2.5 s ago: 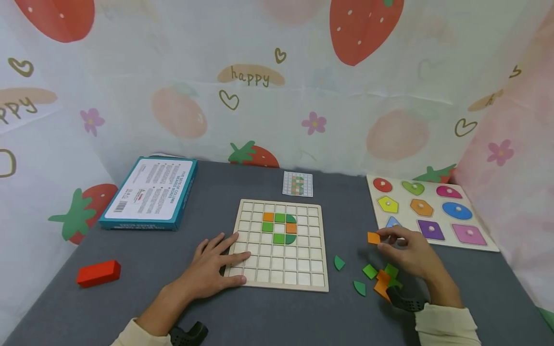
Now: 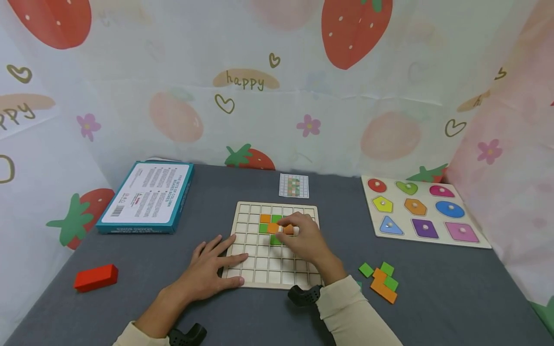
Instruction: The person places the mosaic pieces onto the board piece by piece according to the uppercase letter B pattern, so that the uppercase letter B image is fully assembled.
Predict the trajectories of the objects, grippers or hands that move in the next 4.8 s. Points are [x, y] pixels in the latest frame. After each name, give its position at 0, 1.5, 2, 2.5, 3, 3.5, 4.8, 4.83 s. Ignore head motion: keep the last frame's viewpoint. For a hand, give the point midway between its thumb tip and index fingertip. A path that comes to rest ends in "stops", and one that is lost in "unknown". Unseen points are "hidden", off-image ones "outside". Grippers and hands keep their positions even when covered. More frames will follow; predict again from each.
orange square tile: [274, 229] [263, 239] stops
light green square tile: [366, 270] [366, 270] [366, 270] [366, 270] [366, 270] [366, 270] [365, 258] [365, 257]
right hand: [273, 226] [265, 233] [284, 225] [313, 227] [342, 236] [354, 248] [352, 253] [352, 253]

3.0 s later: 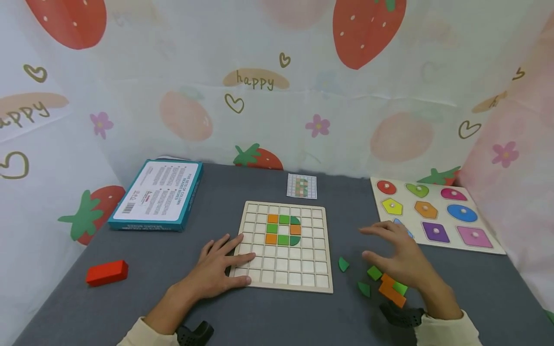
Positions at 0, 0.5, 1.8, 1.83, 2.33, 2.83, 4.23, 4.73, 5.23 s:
light green square tile: [374, 273] [374, 273] [374, 260] [374, 259] [370, 249] [354, 242] [283, 231] [274, 238] [271, 245]
right hand: [351, 238] [362, 250] [361, 256] [361, 255] [356, 245] [341, 240] [274, 229] [266, 234] [264, 242]

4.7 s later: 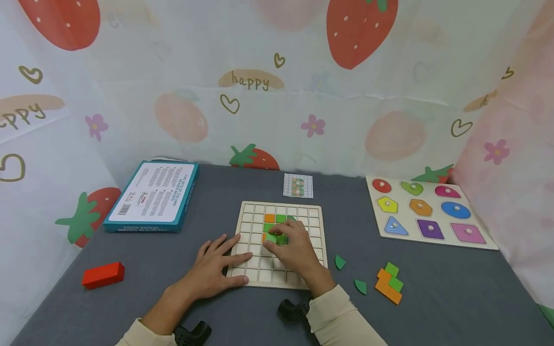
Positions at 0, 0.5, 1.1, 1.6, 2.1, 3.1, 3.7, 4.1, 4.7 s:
light green square tile: [271, 237] [268, 245] [268, 248] stops
orange square tile: [384, 276] [384, 276] [384, 276] [384, 276] [384, 276] [384, 276] [384, 276] [379, 270] [375, 264]
right hand: [263, 234] [261, 241] [260, 243] [267, 236] [296, 230] [363, 242] [367, 256] [365, 255] [364, 258]

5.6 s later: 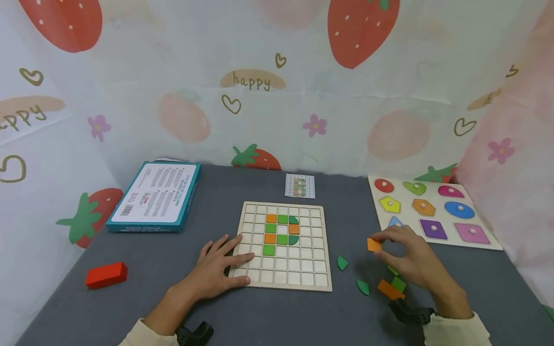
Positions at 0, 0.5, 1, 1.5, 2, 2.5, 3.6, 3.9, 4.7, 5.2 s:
orange square tile: [374, 245] [348, 233] [320, 229] [295, 232] [285, 240] [282, 249] stops
right hand: [362, 241] [339, 231] [313, 227] [291, 229] [280, 237] [277, 244] [289, 237] [308, 235] [332, 249] [332, 254]

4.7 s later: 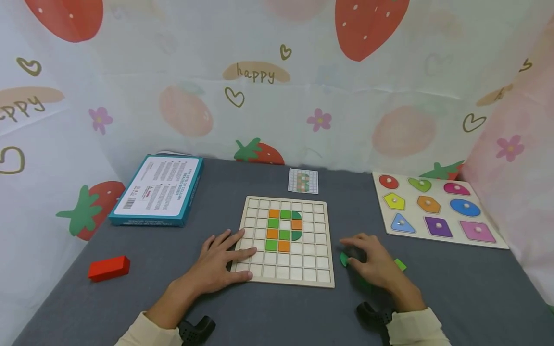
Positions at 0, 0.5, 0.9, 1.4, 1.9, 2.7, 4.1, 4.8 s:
dark green quarter-circle tile: [344, 259] [345, 257] [346, 258] [347, 248] [336, 240] [307, 238] [296, 246] [296, 248]
right hand: [335, 246] [335, 250] [334, 252] [335, 243] [325, 235] [298, 233] [287, 241] [300, 234]

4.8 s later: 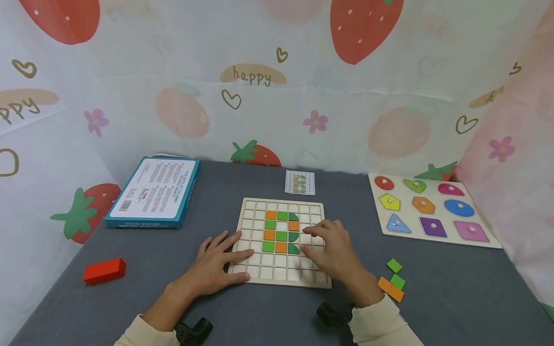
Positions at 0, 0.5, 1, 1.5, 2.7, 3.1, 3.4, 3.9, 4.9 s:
orange square tile: [385, 284] [385, 284] [385, 284] [383, 284] [383, 276] [378, 266] [371, 260] [353, 246] [294, 239]
right hand: [297, 235] [329, 234] [357, 244] [371, 264] [368, 270] [364, 261] [358, 255] [342, 244] [287, 236]

